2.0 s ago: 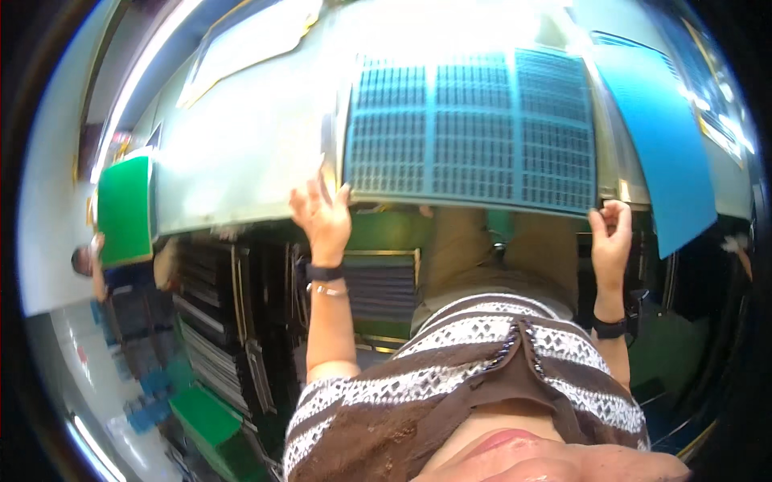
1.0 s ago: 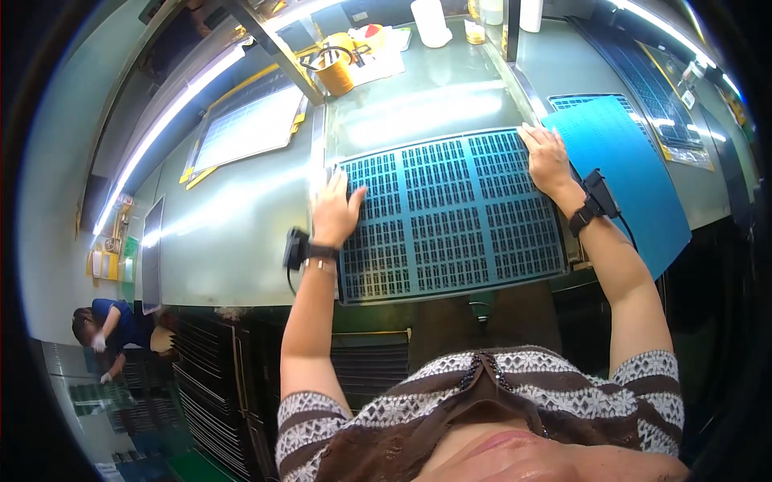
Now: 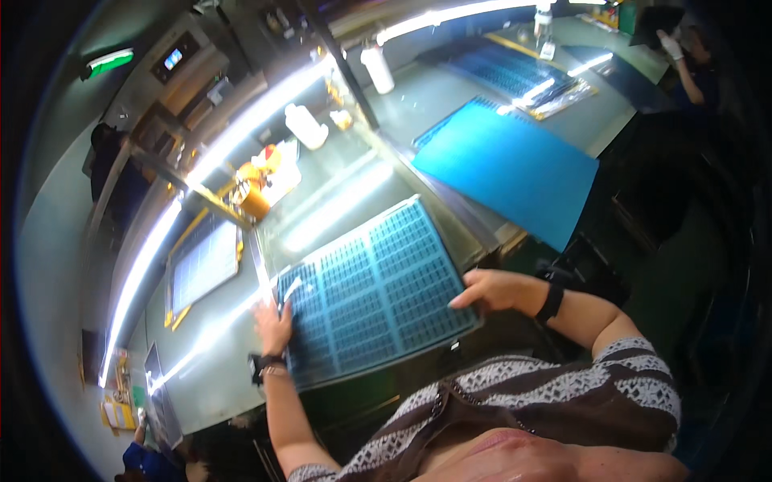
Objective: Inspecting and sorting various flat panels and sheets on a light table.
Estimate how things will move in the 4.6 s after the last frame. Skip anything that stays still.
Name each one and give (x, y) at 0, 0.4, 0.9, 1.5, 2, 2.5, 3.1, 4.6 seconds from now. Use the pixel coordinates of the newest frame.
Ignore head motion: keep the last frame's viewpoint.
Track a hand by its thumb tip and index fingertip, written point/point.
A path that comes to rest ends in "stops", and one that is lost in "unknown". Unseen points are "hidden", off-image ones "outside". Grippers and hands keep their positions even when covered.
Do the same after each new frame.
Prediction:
blue panel with patterned film: (372, 293) (390, 71) outside hidden hidden hidden hidden hidden
blue panel: (513, 166) (513, 166) (513, 166) (513, 166) (507, 156) (555, 188) (560, 230) (550, 230)
left hand: (289, 306)/(269, 295) (293, 339)/(268, 329) (374, 330)/(349, 309) (377, 300)/(365, 289) (497, 215)/(514, 225) (500, 239)/(499, 230) (488, 275)/(487, 271) (494, 282)/(495, 278)
right hand: (453, 298)/(439, 302) (564, 131)/(548, 132) outside (544, 145)/(559, 142) (531, 182)/(528, 193) (605, 224)/(579, 219) (555, 250)/(557, 260) (534, 254)/(534, 261)

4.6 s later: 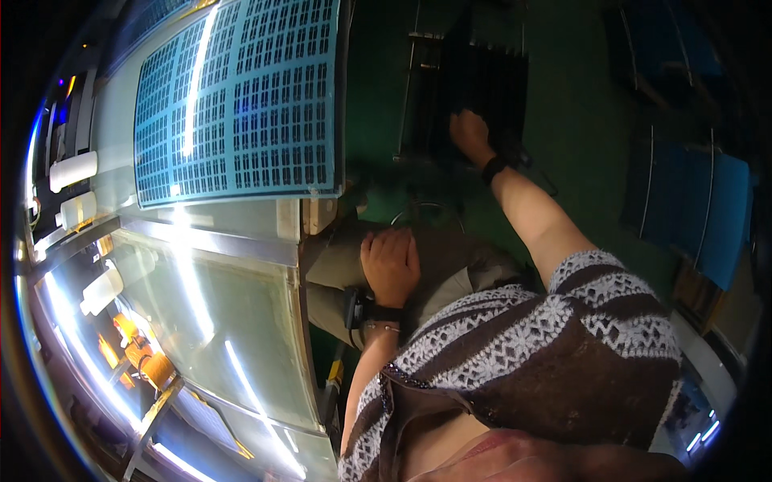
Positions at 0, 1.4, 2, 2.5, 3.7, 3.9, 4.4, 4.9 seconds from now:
blue panel: hidden hidden hidden (536, 110) (207, 274) (201, 300) (184, 356) (233, 298)
left hand: (411, 241)/(408, 231) (416, 250)/(413, 240) (439, 269)/(438, 257) (393, 204)/(382, 195) (269, 329)/(269, 311) (253, 352)/(253, 332) (255, 422)/(239, 420) (313, 327)/(275, 336)
right hand: (452, 116)/(458, 123) (479, 101)/(486, 109) (507, 109)/(513, 112) (583, 108)/(582, 123) (277, 138)/(257, 144) (290, 156)/(267, 162) (291, 132)/(269, 96) (306, 119)/(302, 108)

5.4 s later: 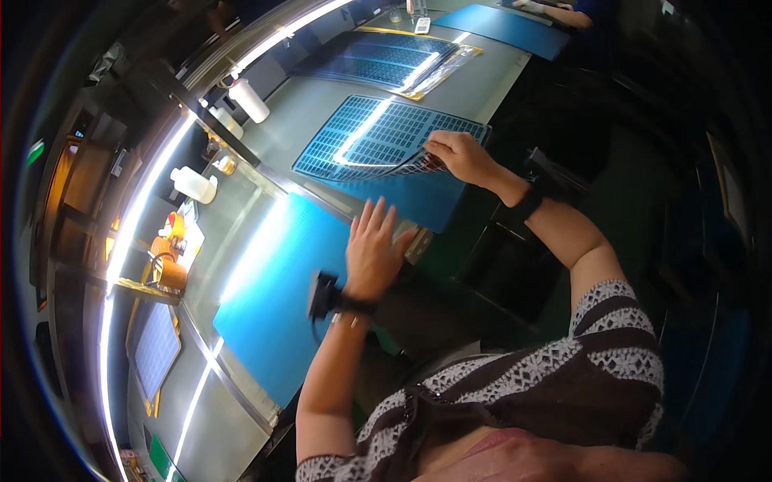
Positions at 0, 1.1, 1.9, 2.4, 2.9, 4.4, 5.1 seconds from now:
clear film with black grid pattern: (386, 139) (305, 271) (296, 289) (286, 303) (302, 307) (301, 321) hidden
blue panel: (277, 289) (277, 289) (277, 289) (277, 289) (277, 289) (290, 333) (264, 306)
left hand: (412, 232)/(392, 206) (269, 346)/(274, 343) (281, 389)/(275, 382) (294, 396)/(283, 393) (307, 403)/(295, 386) (234, 323)/(206, 325) (350, 355)/(304, 328)
right hand: (428, 144)/(435, 148) (413, 234)/(404, 214) (395, 239)/(398, 227) (398, 237)/(403, 227) (386, 231)/(366, 223) (389, 339)/(359, 327) (278, 204)/(277, 196)

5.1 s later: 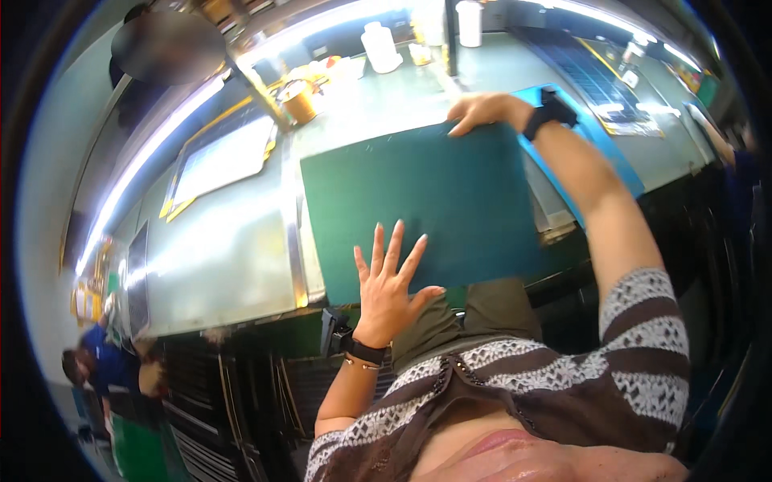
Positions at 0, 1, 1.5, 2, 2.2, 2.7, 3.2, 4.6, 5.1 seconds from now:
blue panel: (585, 157) (565, 180) (569, 188) (568, 181) (568, 181) (568, 181) (569, 185) (572, 177) (572, 177)
clear film with black grid pattern: hidden hidden (558, 185) (556, 177) (556, 177) (555, 170) (562, 119) (515, 154) (414, 229)
left hand: (436, 287)/(419, 242) (417, 247)/(404, 221) (441, 233)/(428, 197) (507, 232)/(505, 197) unknown
right hand: (449, 133)/(447, 125) (605, 232)/(604, 224) (607, 235)/(596, 215) (532, 271)/(552, 243) (541, 264)/(555, 246) (577, 235)/(572, 236) (621, 101)/(619, 96) (638, 197)/(629, 176) (517, 277)/(516, 264)

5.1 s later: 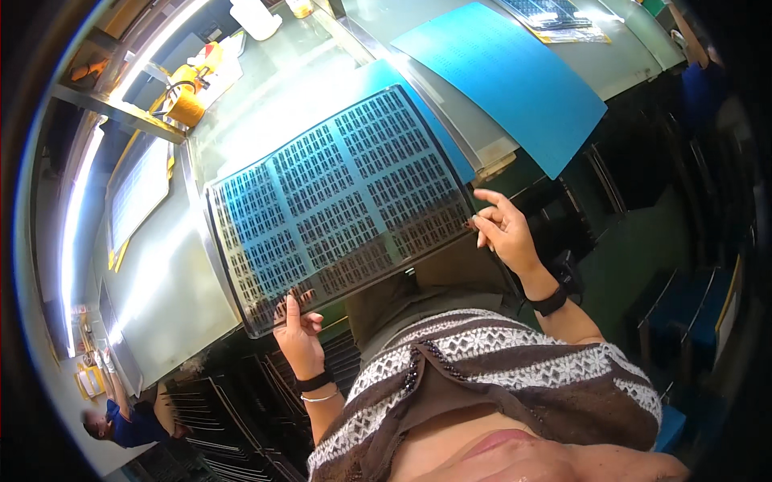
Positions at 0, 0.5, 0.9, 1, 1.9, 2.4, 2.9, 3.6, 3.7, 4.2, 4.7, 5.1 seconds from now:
blue panel: (344, 175) (344, 175) (344, 175) (344, 175) (344, 175) (344, 175) (344, 175) (349, 216) (352, 210) (352, 148) hidden hidden
clear film with black grid pattern: (338, 205) (354, 181) (353, 186) (354, 188) (335, 197) (352, 184) (341, 187) (342, 217) (350, 209) (349, 152) hidden hidden
left hand: (288, 299)/(293, 295) (266, 305)/(262, 297) (271, 304)/(266, 301) (272, 303)/(268, 301) (281, 299)/(277, 308) (281, 299)/(299, 311) (264, 231)/(237, 213) (254, 189)/(224, 184) (249, 193)/(217, 193) (227, 336)/(200, 341) (319, 248)/(288, 233) (318, 267)/(294, 246)
right hand: (473, 224)/(469, 207) (480, 177)/(483, 178) (477, 184)/(486, 185) (478, 186)/(487, 186) (485, 182)/(493, 185) (430, 100)/(415, 88) (398, 82)/(390, 71) (491, 247)/(503, 198) (519, 214)/(503, 203) (556, 222)/(528, 193) unknown

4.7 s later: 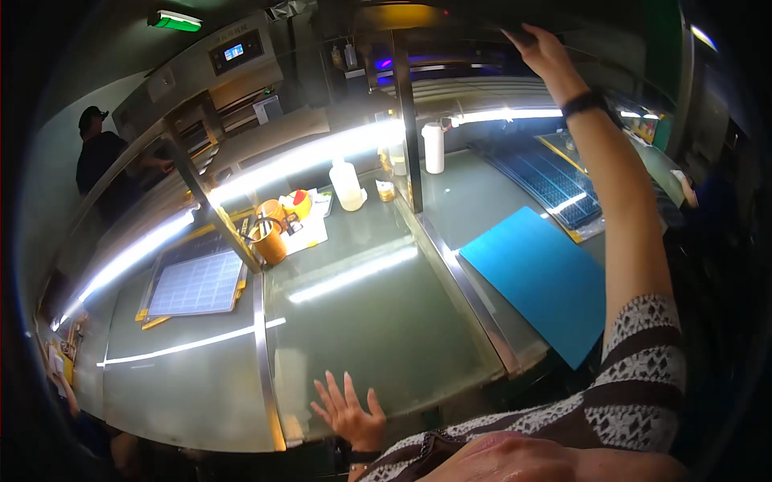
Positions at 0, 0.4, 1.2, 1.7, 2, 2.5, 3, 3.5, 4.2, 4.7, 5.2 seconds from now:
blue panel: (545, 275) (545, 275) (550, 267) (576, 270) (624, 278) (597, 336) (594, 336) (597, 333) hidden hidden hidden
left hand: (369, 395)/(347, 377) (365, 409)/(348, 388) (432, 373)/(436, 375) (434, 390)/(430, 389) (432, 386)/(428, 386) (432, 414)/(430, 413) (434, 423)/(434, 421) (434, 423)/(433, 421) (436, 424)/(436, 422) (419, 427)/(417, 425) (407, 447)/(405, 444)
right hand: (521, 21)/(514, 16) (491, 27)/(481, 42) (567, 303)/(560, 303) (558, 307)/(552, 301) (649, 327)/(645, 325) (586, 362)/(585, 373) (577, 366)/(573, 375) (578, 364)/(576, 372) (575, 361)/(576, 360) (576, 372)/(578, 364) (565, 381)/(566, 377)

